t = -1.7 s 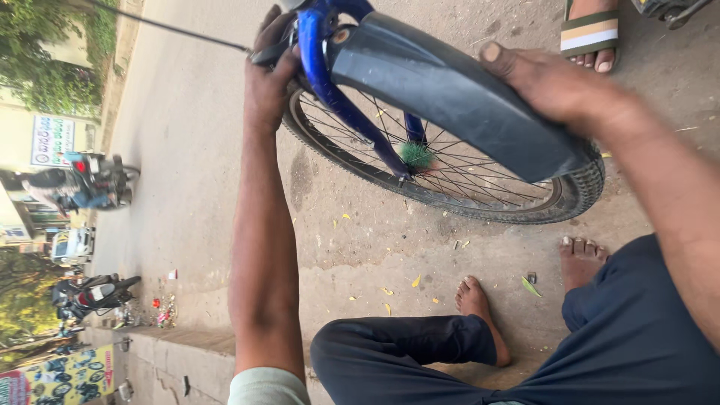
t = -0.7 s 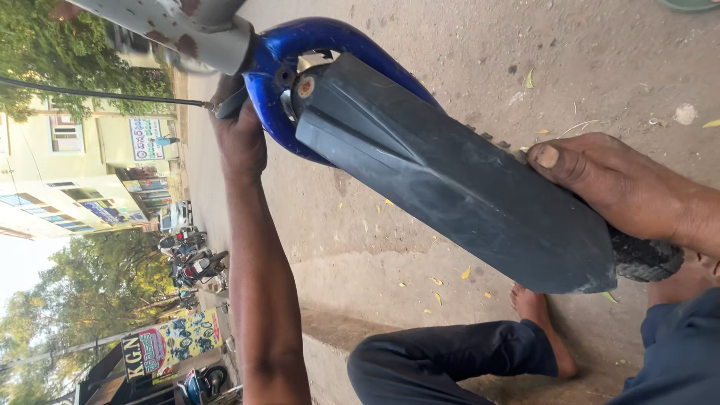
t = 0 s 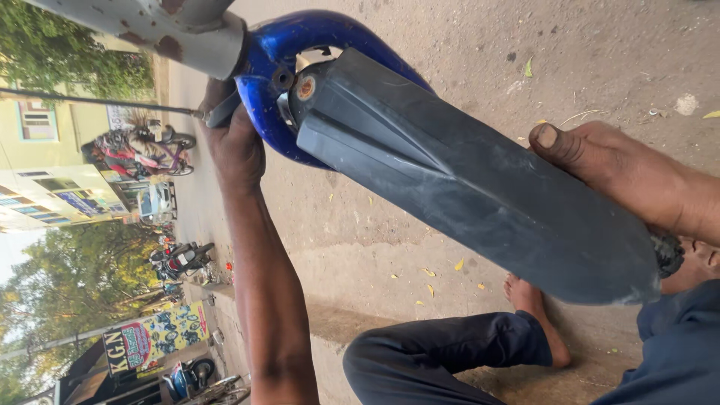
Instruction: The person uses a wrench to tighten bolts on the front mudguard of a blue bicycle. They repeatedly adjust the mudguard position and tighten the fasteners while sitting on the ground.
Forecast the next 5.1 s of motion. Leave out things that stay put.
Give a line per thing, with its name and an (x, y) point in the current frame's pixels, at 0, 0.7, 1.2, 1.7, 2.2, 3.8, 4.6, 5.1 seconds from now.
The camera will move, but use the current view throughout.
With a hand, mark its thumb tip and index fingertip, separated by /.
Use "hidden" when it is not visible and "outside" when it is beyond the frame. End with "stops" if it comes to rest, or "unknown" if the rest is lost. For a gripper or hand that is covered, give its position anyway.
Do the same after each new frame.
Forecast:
blue and silver bicycle: (343, 113) (361, 100) (351, 99) (344, 105) (335, 118) (367, 65) outside (420, 40)
left hand: (254, 94)/(245, 56) (278, 94)/(256, 47) (247, 95)/(255, 92) (232, 107)/(241, 85) (226, 115)/(224, 99) (273, 87)/(257, 75) (250, 13)/(274, 15) (320, 165)/(315, 158)
right hand: (542, 138)/(537, 188) outside outside (258, 13)/(252, 22) (233, 40)/(217, 34) outside outside outside

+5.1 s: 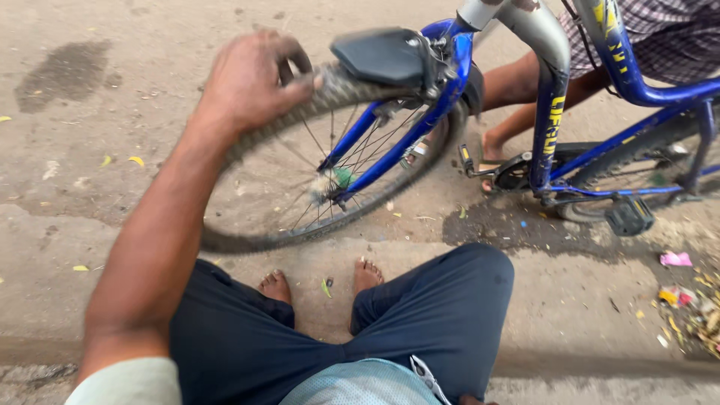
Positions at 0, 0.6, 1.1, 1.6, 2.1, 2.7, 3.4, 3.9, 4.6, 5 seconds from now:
blue and silver bicycle: (461, 96) (458, 84) (461, 87) (464, 83) (466, 83) (469, 74) (476, 70) (469, 75) (466, 77) (453, 82)
black-handled pliers: hidden (499, 349) (500, 234) (457, 122) (578, 128) (565, 4) (536, 3) (549, 114) (588, 96) (513, 117)
left hand: (313, 88)/(293, 79) (374, 68)/(390, 61) (384, 73)/(395, 63) (400, 72)/(403, 65) (407, 71)/(413, 65) (409, 63)/(422, 61) (411, 62)/(423, 58) (409, 72)/(416, 62) (407, 68)/(421, 62) (397, 71)/(402, 90)
right hand: (455, 398)/(449, 395) (482, 359)/(478, 342) (486, 281)/(518, 244) (440, 180)/(466, 142) (478, 179)/(495, 148) (591, 71)/outside (599, 62)/outside (512, 147)/(533, 117) (526, 153)/(533, 147) (488, 155)/(495, 151)

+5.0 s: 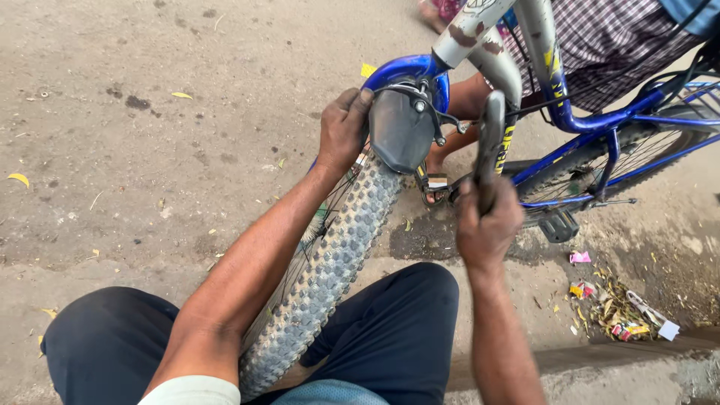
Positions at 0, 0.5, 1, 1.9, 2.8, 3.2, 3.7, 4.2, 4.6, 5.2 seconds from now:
blue and silver bicycle: (428, 107) (427, 104) (427, 102) (415, 127) (411, 127) (427, 125) (429, 123) (434, 118) (441, 115) (453, 114)
black-handled pliers: (489, 146) (444, 141) (501, 131) (498, 156) (496, 126) (501, 211) (477, 210) (480, 205) (516, 167) (532, 146)
left hand: (371, 92)/(374, 111) (372, 83)/(379, 100) (373, 78)/(383, 95) (359, 108)/(370, 100) (354, 119)/(370, 112) (367, 106)/(374, 97) (373, 98)/(387, 98) (379, 96)/(391, 93) (389, 95)/(400, 93) (397, 101)/(401, 115)
right hand: (466, 183)/(471, 179) (457, 181)/(466, 166) (480, 164)/(486, 158) (429, 156)/(441, 149) (434, 144)/(438, 144) (468, 233)/(481, 224) (433, 195)/(435, 182) (440, 192)/(440, 187) (473, 196)/(473, 186) (541, 155)/(550, 149)

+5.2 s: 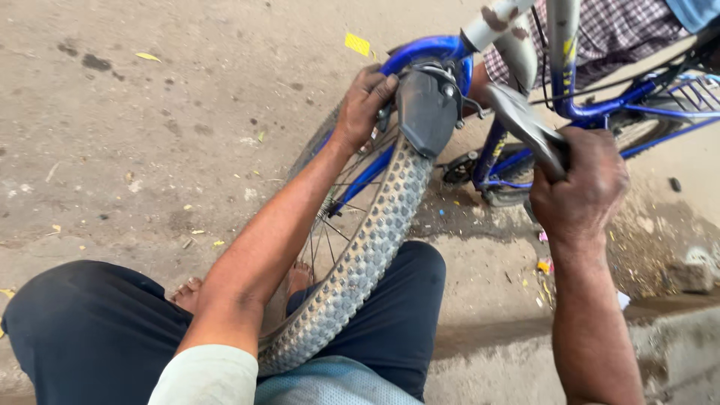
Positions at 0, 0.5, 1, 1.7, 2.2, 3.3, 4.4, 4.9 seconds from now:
black-handled pliers: (529, 129) (497, 101) (532, 96) (478, 134) (488, 223) (476, 158) (536, 93) (518, 158)
left hand: (393, 75)/(395, 91) (396, 70)/(390, 88) (393, 64)/(388, 79) (400, 61)/(386, 66) (403, 55)/(385, 51) (377, 93)/(377, 100) (394, 69)/(396, 90) (383, 62)/(376, 79)
right hand: (537, 140)/(546, 134) (519, 131)/(551, 120) (537, 132)/(571, 119) (458, 166)/(467, 156) (444, 174)/(438, 172) (442, 185)/(449, 183) (537, 127)/(574, 121) (505, 189)/(521, 195)

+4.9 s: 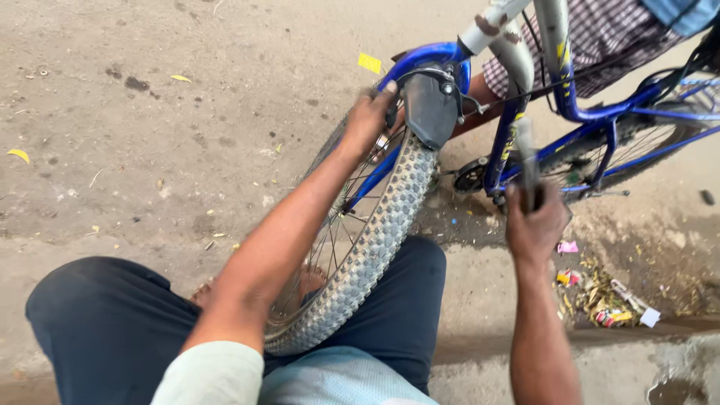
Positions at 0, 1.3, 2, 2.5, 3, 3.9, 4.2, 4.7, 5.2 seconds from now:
blue and silver bicycle: (450, 92) (367, 90) (349, 94) (393, 116) (395, 117) (368, 112) (372, 113) (393, 117) (371, 105)
left hand: (394, 74)/(388, 90) (287, 78)/(258, 9) (323, 51)/(327, 16) (377, 106)/(384, 53) (358, 134)/(364, 44) (324, 114)/(341, 43) (337, 113)/(338, 61) (365, 101)/(366, 58) (353, 70)/(363, 38)
right hand: (514, 193)/(531, 199) (331, 166)/(343, 166) (333, 164)/(348, 169) (355, 157)/(348, 157) (352, 167)/(353, 150) (311, 139)/(317, 138) (320, 144)/(329, 127) (344, 143)/(339, 119) (312, 117)/(315, 117)

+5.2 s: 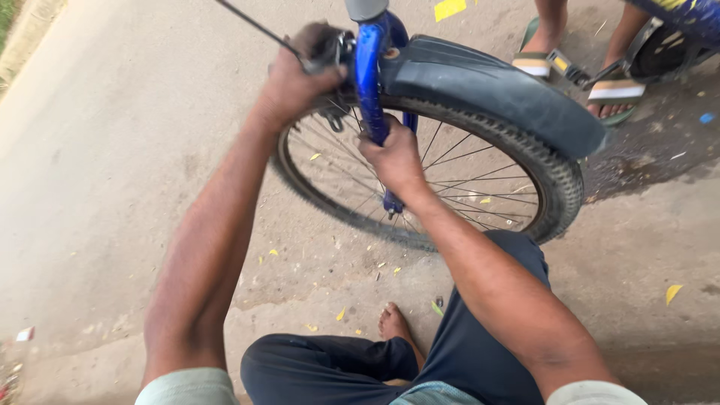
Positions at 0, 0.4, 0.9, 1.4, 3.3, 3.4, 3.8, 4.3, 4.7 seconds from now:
blue and silver bicycle: (405, 81) (377, 89) (367, 91) (417, 82) hidden hidden hidden hidden (373, 119)
small metal socket wrench: hidden hidden hidden hidden outside outside outside outside (332, 168)
left hand: (345, 76)/(337, 33) (320, 70)/(329, 28) (316, 76)/(332, 38) (362, 53)/(365, 22) unknown
right hand: (358, 141)/(365, 137) (322, 142)/(343, 138) (313, 147)/(330, 130) (349, 139)/(366, 129) (543, 348)/(553, 336) (584, 361)/(593, 350) outside outside (408, 106)/(410, 98)

